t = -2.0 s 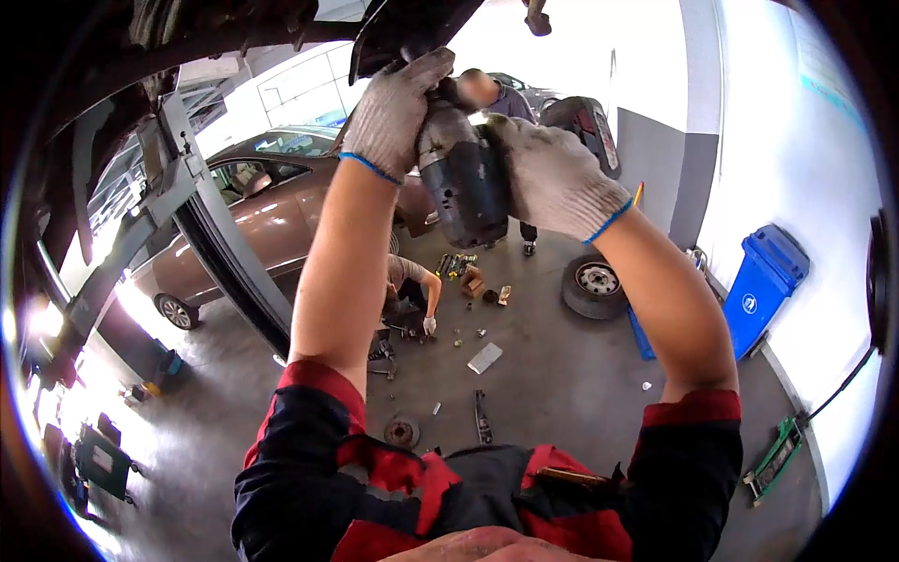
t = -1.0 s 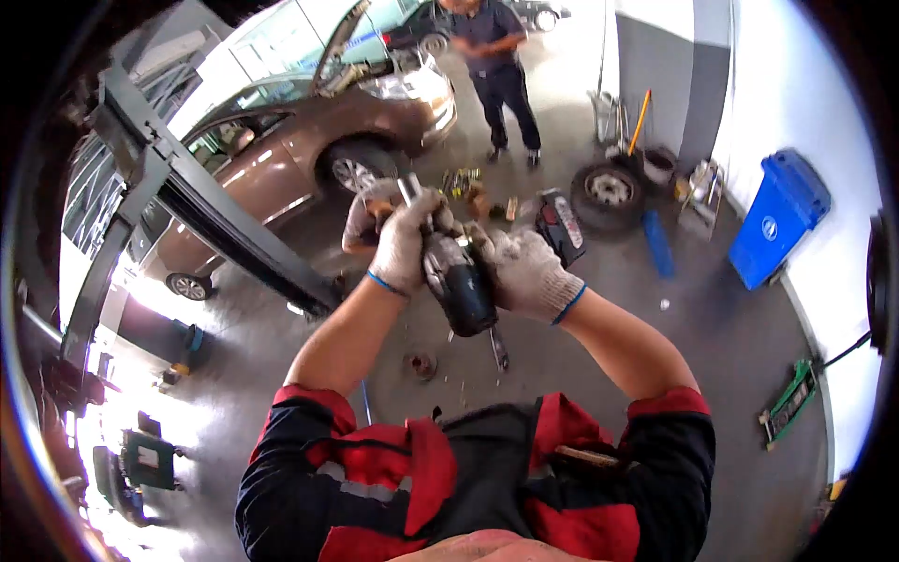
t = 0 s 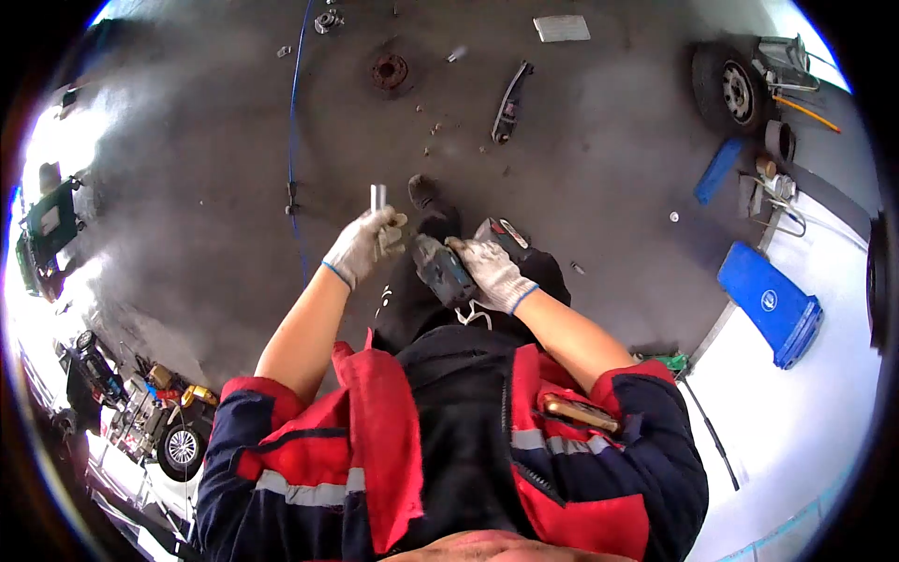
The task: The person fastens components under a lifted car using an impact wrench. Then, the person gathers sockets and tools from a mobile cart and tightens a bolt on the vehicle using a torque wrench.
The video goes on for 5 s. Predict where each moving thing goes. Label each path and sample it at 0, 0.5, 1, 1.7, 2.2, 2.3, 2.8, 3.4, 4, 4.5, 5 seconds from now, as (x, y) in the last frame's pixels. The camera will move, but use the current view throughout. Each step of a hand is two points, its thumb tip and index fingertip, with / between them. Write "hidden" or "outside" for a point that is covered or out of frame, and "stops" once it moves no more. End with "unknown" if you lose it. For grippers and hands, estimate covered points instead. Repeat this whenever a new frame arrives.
cordless impact wrench: (447, 270) (470, 193) (490, 166) (453, 192) (436, 207) (426, 204) (318, 260) (165, 235) (92, 247) (84, 270) (63, 258)
left hand: (392, 211)/(396, 215) (461, 150)/(457, 157) (456, 124)/(458, 134) (418, 166)/(427, 178) (373, 184)/(397, 192) (362, 187)/(387, 190) (282, 256)/(304, 251) (152, 231)/(160, 226) (92, 252)/(95, 246) (88, 265)/(87, 265) (64, 255)/(65, 256)
right hand: (461, 280)/(452, 239) (480, 214)/(462, 160) (516, 197)/(492, 151) (476, 216)/(472, 175) (453, 233)/(453, 191) (442, 233)/(447, 189) (319, 286)/(328, 232) (161, 248)/(182, 222) (84, 198)/(91, 186) (82, 143)/(89, 128) (52, 183)/(56, 173)

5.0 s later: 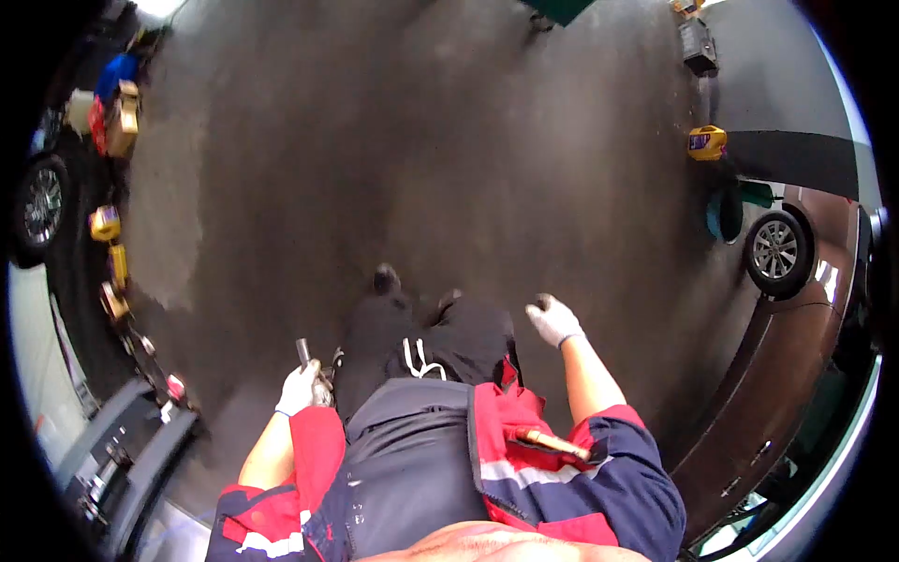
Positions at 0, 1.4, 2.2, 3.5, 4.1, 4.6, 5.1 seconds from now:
cordless impact wrench: (323, 391) outside (650, 44) outside hidden hidden hidden
left hand: (318, 359)/(322, 374) outside (667, 36)/(663, 43) outside unknown
right hand: (535, 309)/(545, 298) outside unknown

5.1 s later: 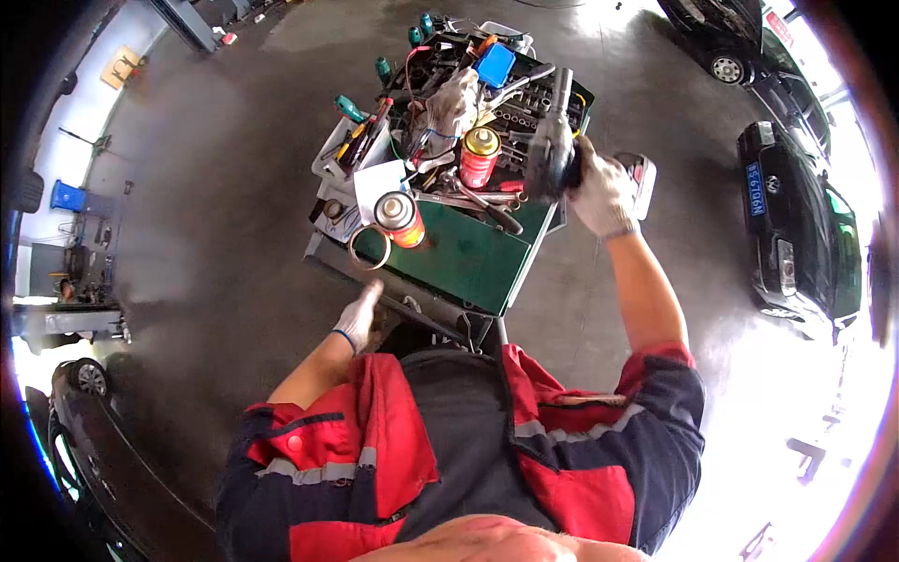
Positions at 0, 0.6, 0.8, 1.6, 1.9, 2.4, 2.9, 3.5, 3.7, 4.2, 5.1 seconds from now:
cordless impact wrench: (555, 157) (485, 119) (584, 176) stops
green rolling tool cart: (457, 190) (456, 199) (461, 192) (504, 179) (504, 179) (539, 175) (546, 160) (523, 151) (518, 155) (521, 155) (513, 164)
tool drawer with silver handle: (526, 276) (526, 276) (526, 276) (526, 276) (512, 291) (504, 249) (470, 256) stops
left hand: (376, 289)/(382, 297) (358, 270)/(358, 272) (340, 244)/(345, 246) (434, 343)/(439, 347) (541, 302)/(526, 304) (579, 256)/(581, 260) (590, 259)/(581, 258) (594, 268)/(591, 271) (587, 272)/(583, 276) (599, 266)/(588, 272) (618, 268)/(606, 276)
right hand: (567, 184)/(579, 138) (507, 142)/(507, 101) (550, 165)/(559, 136) (545, 323)/(545, 308) (591, 347)/(590, 327) (690, 303)/(685, 290) (673, 128)/(669, 110) (626, 99)/(620, 94) (629, 104)/(623, 98) (632, 103)/(624, 94) (622, 98)/(612, 90)

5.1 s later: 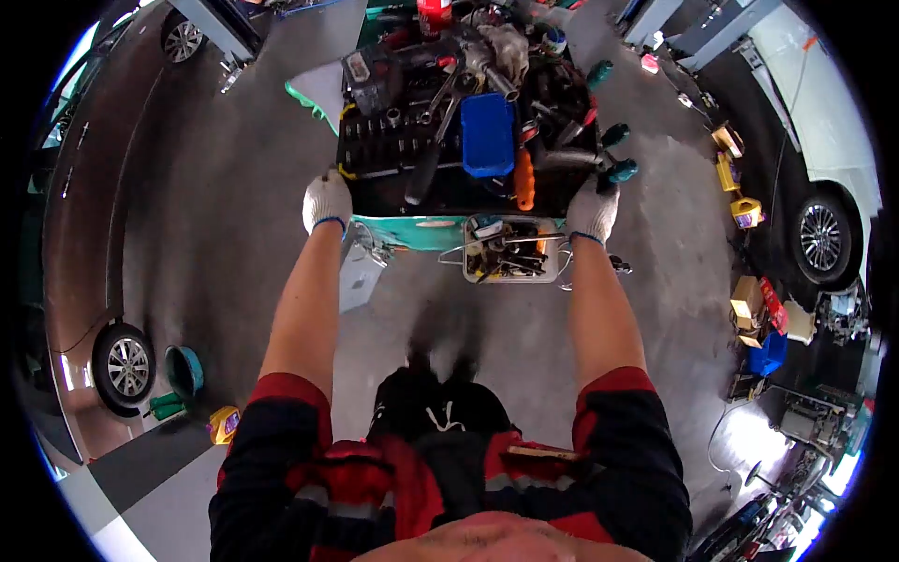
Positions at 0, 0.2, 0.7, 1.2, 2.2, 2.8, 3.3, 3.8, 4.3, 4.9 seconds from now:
green rolling tool cart: (471, 119) (466, 118) (460, 131) (475, 107) (496, 90) (436, 68) (436, 68) (426, 66) (404, 91) (393, 55)
gray rubber boot with green sole: (317, 93) (317, 93) (317, 93) (317, 93) (317, 93) (317, 93) (317, 93) outside (278, 25) outside
left hand: (332, 168)/(331, 182) (333, 173)/(327, 178) (311, 174)/(309, 181) (289, 175)/(295, 181) (182, 281)/(182, 282) (158, 173)/(159, 178) (172, 79)/(173, 81) (186, 22)/(184, 27) outside outside
right hand: (594, 175)/(601, 176) (593, 170)/(599, 169) (592, 161)/(590, 165) (596, 153)/(609, 155) (614, 152)/(629, 157) (451, 3)/(499, 19) (249, 32)/(269, 32) outside/(330, 2) (250, 46)/(249, 59) (258, 12)/(263, 26)

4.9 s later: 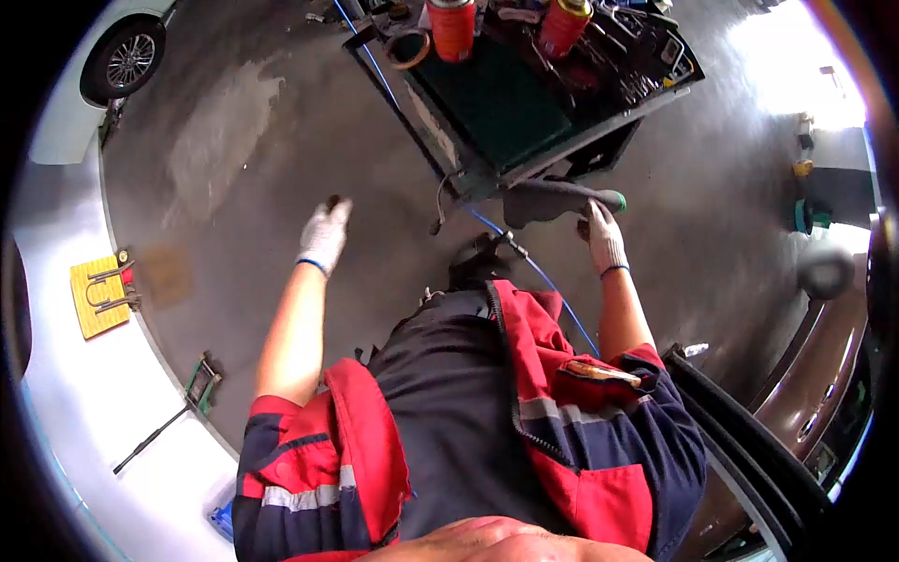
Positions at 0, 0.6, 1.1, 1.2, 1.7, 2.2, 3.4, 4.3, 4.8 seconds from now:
green rolling tool cart: (534, 77) (524, 80) (538, 66) (542, 58) (555, 42) stops
silver combination wrench: hidden hidden hidden hidden (522, 2) outside (580, 169) (576, 135) (568, 141)
gray rubber boot with green sole: (559, 201) (520, 133) stops
left hand: (351, 201)/(343, 201) (416, 128)/(407, 138) (402, 55)/(391, 64) (399, 47)/(385, 52) outside outside (600, 127)/(627, 82) (562, 95)/(565, 91) (542, 78)/(554, 73)
right hand: (593, 200)/(584, 201) (561, 141)/(537, 158) (570, 72)/(580, 61) (557, 73)/(563, 65) (536, 78)/(549, 62) (582, 172)/(596, 169) (609, 253)/(579, 225) (573, 154)/(571, 159) (554, 145)/(559, 151)

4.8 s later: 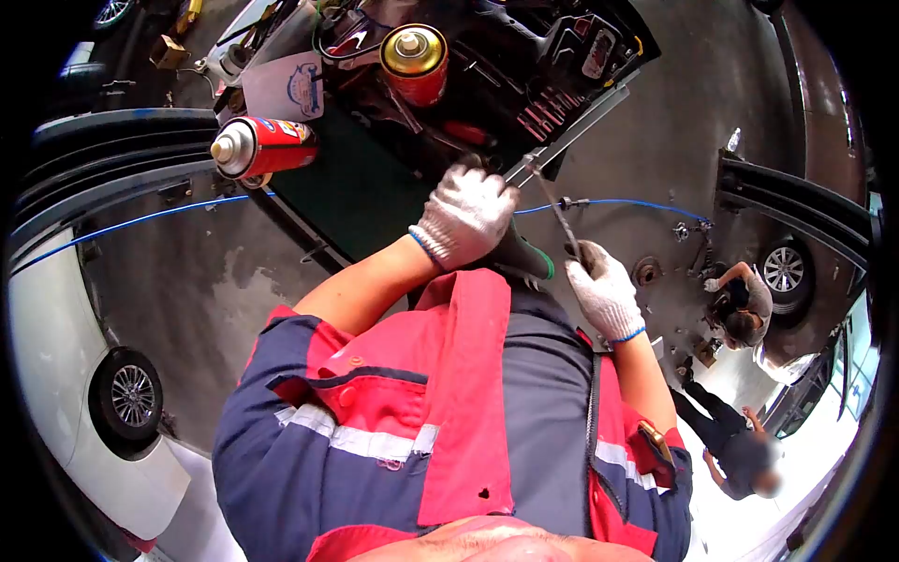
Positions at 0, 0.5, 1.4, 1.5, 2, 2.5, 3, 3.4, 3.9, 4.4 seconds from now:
cordless impact wrench: (534, 39) (534, 39) (534, 39) (534, 39) (534, 39) (534, 39) (534, 39) (454, 0) (504, 16) (458, 13)
silver combination wrench: (556, 211) (394, 202) (413, 144) (422, 126) stops
dirty white rag: (414, 6) (414, 6) (414, 6) (414, 6) outside outside outside outside (396, 39) outside
gray rubber boot with green sole: (523, 256) (518, 274) (510, 304) (508, 301) (526, 189) stops
left hand: (504, 214)/(506, 195) (407, 184)/(442, 190) (415, 159)/(428, 144) (406, 146)/(418, 133) outside unknown
right hand: (567, 263)/(568, 248) (471, 279)/(466, 239) (544, 357)/(552, 329) (542, 360)/(551, 332) (568, 248)/(582, 214) (520, 95)/(528, 50) (497, 60)/(501, 10) (491, 12)/outside (524, 42)/outside (489, 16)/outside

